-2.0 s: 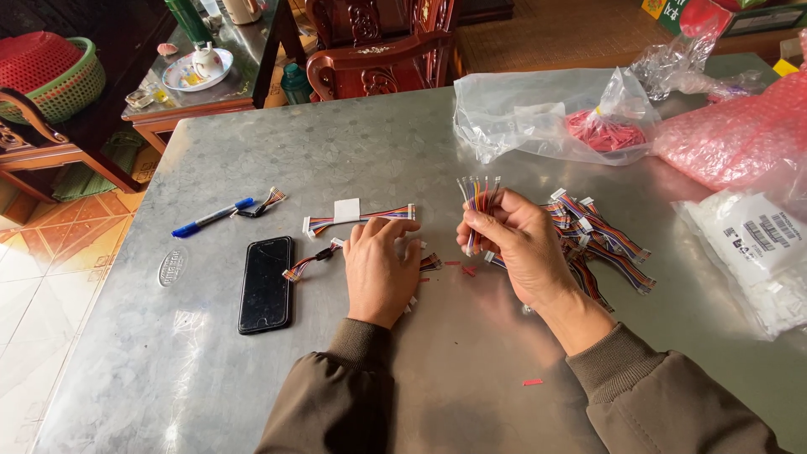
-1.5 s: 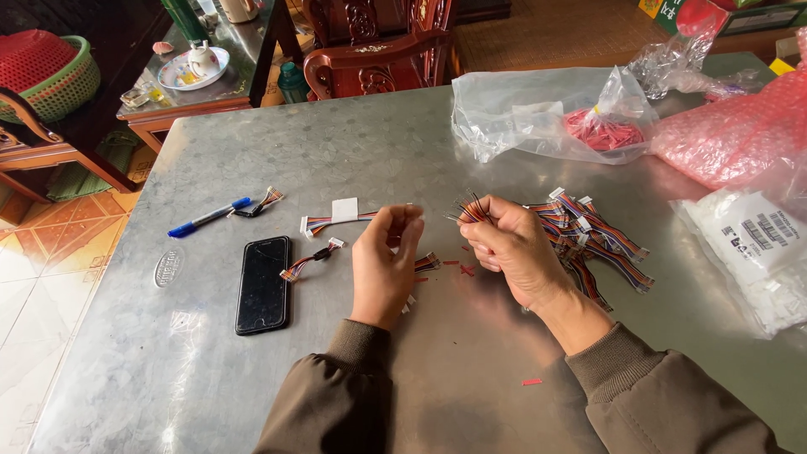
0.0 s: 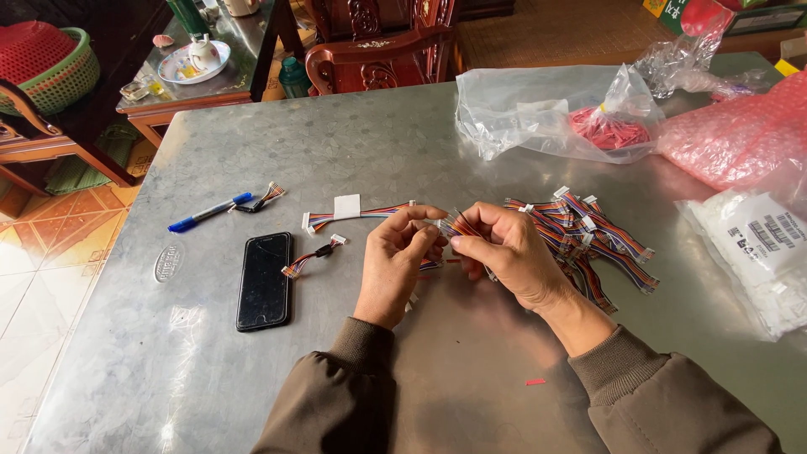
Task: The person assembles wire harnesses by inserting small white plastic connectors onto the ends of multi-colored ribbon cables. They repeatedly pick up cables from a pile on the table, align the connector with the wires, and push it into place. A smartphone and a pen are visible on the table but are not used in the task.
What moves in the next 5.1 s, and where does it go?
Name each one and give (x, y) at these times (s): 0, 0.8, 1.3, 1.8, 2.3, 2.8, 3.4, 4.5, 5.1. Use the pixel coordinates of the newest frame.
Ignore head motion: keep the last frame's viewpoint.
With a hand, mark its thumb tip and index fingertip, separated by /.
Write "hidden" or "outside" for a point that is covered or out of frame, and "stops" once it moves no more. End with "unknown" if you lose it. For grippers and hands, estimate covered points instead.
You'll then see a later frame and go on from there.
multi-colored ribbon cable: (464, 228) (483, 218) (484, 219) (477, 229) (484, 219) (476, 221) (476, 219) (472, 228) (479, 222)
right hand: (448, 242)/(452, 241) (461, 232)/(468, 231) (460, 237)/(466, 232) (452, 244)/(452, 237) (460, 234)/(467, 231) (452, 239)/(460, 233) (457, 232)/(464, 229) (453, 246)/(453, 239) (460, 237)/(467, 233)

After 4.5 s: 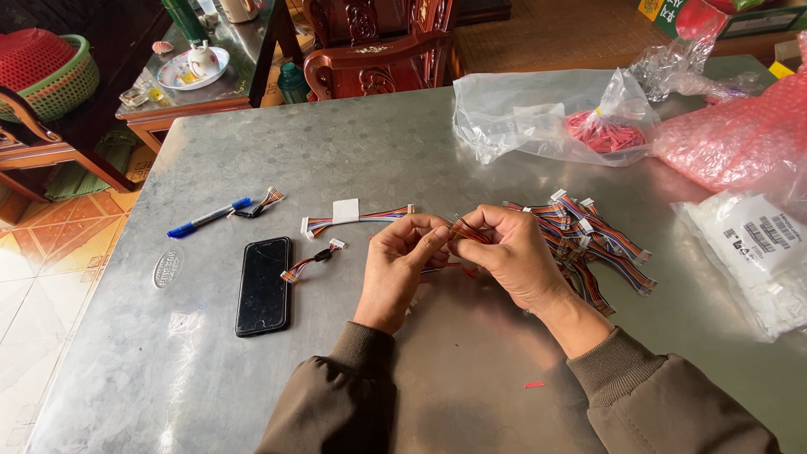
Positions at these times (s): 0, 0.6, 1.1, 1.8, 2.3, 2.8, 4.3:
right hand: (451, 249)/(451, 243) (457, 240)/(465, 237) (452, 244)/(462, 239) (459, 236)/(468, 235) (458, 242)/(464, 238) (457, 246)/(465, 242) (446, 243)/(451, 237)

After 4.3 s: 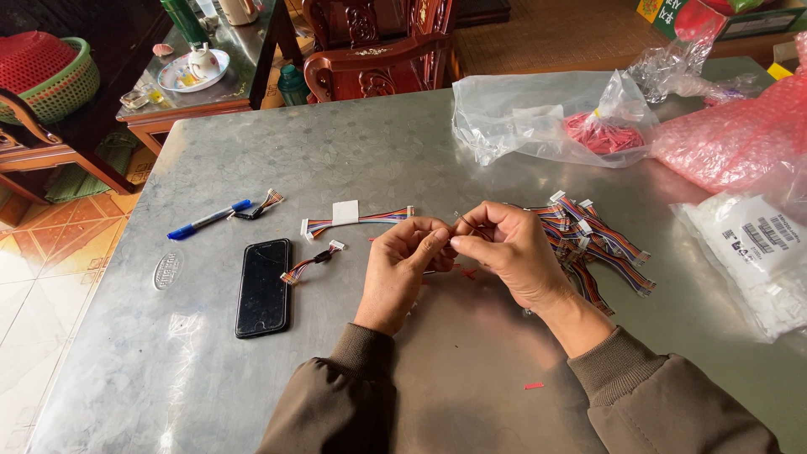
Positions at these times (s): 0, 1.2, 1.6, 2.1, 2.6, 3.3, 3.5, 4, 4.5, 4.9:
right hand: (445, 244)/(450, 238) (454, 242)/(461, 239) (450, 242)/(457, 243) (458, 234)/(467, 235) (459, 239)/(468, 237) (453, 241)/(462, 242) (449, 240)/(458, 236) (462, 246)/(466, 244) stops

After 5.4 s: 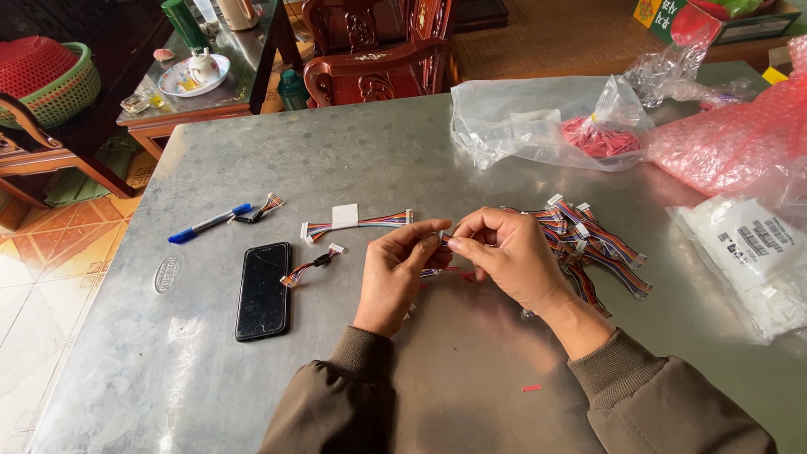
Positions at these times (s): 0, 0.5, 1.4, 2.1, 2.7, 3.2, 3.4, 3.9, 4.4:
multi-colored ribbon cable: (456, 242) (507, 237) (508, 246) hidden hidden hidden hidden hidden hidden
multi-colored ribbon cable: (429, 272) (429, 272) (390, 304) (453, 220) (472, 229) (510, 213) (499, 211) (495, 218) (469, 230)
small white plastic connector: (441, 236) (481, 234) (483, 230) hidden hidden hidden hidden hidden hidden
small white plastic connector: hidden (375, 270) (375, 270) hidden hidden (426, 272) (426, 271) (436, 233) (433, 228)
left hand: (436, 237)/(443, 222) (335, 213)/(358, 203) (289, 226)/(320, 211) (442, 239)/(440, 237) (450, 250)/(450, 251) (432, 277)/(416, 275) (432, 272)/(426, 269) (445, 245)/(440, 223) (430, 230)/(437, 215)
right hand: (455, 244)/(457, 245) (492, 242)/(500, 232) (405, 310)/(393, 306) (446, 233)/(450, 229) (451, 221)/(449, 220) (486, 211)/(482, 211) (475, 221)/(474, 220) (463, 228)/(466, 224) (452, 242)/(456, 237)

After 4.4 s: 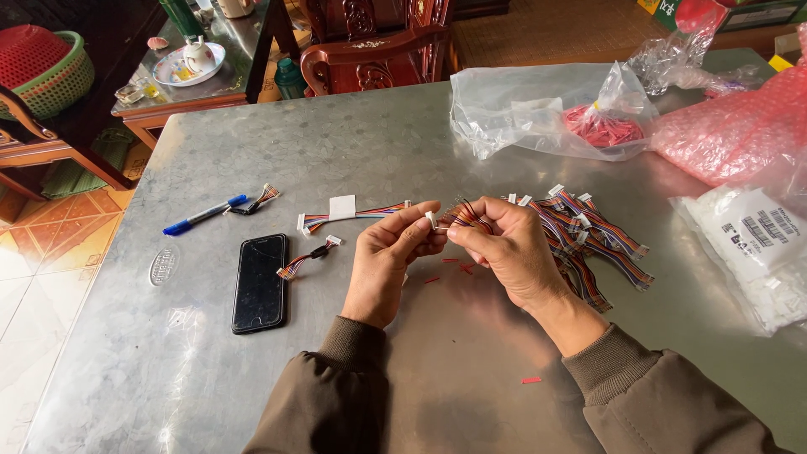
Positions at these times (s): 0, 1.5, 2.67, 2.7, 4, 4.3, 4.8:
left hand: (428, 221)/(435, 205) (439, 232)/(443, 209) (442, 224)/(446, 219) (444, 225)/(447, 219) (442, 229)/(446, 215) (444, 224)/(447, 219) (438, 237)/(443, 211)

